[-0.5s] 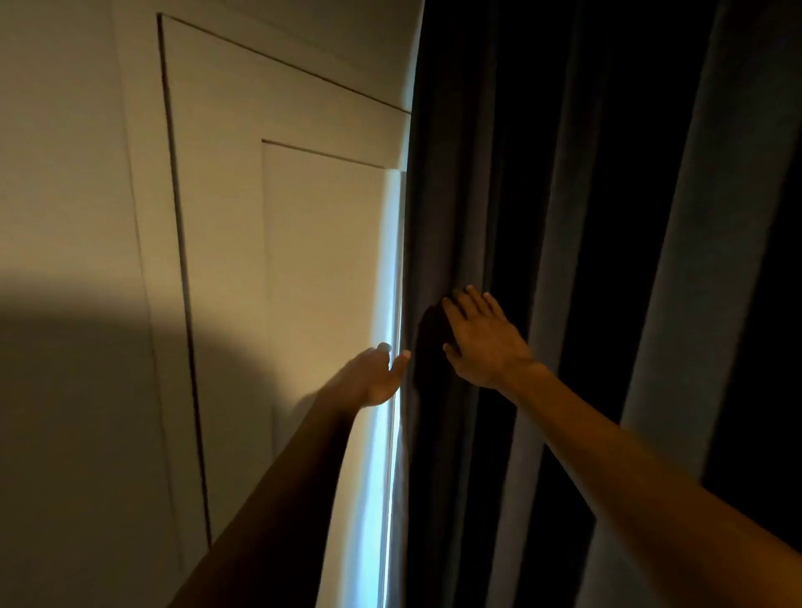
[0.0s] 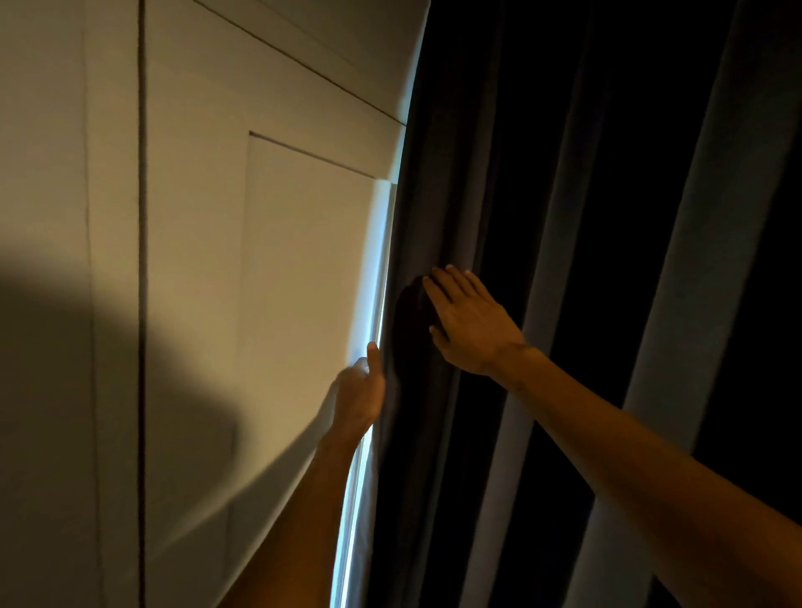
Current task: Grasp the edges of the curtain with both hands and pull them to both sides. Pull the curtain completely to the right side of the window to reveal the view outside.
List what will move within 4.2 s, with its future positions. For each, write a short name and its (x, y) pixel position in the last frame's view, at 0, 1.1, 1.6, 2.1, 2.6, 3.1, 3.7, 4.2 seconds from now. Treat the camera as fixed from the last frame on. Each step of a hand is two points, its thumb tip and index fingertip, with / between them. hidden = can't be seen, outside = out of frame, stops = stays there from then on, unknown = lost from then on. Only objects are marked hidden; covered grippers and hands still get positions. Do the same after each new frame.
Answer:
dark gray curtain: (589, 288) hidden (608, 260) (787, 299) outside hidden hidden hidden
right hand: (429, 324)/(427, 270) (424, 295)/(416, 262) (431, 293)/(436, 278) (528, 288)/(566, 294) outside outside unknown

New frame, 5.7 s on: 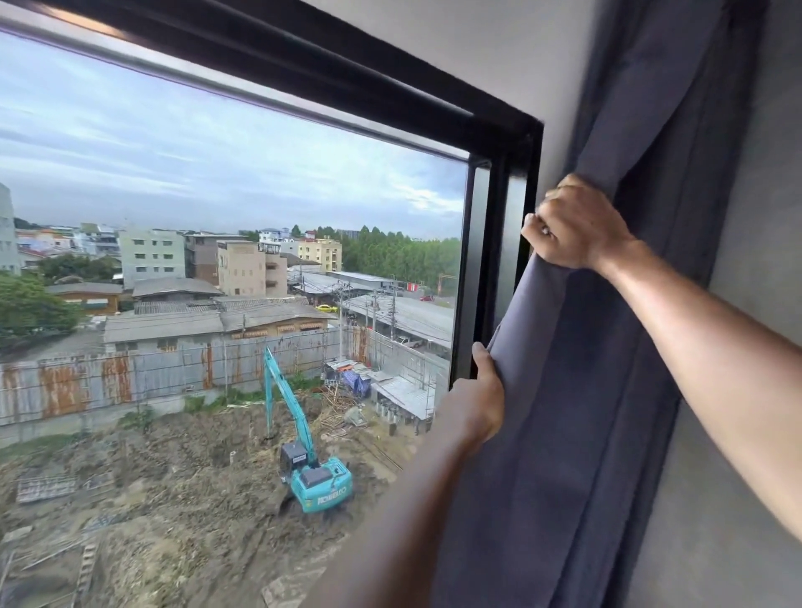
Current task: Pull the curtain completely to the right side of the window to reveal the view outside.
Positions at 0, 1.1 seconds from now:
dark gray curtain: (599, 320) (611, 347)
left hand: (477, 382)/(451, 342) (493, 420)/(480, 464)
right hand: (532, 216)/(560, 240) (515, 247)/(552, 274)

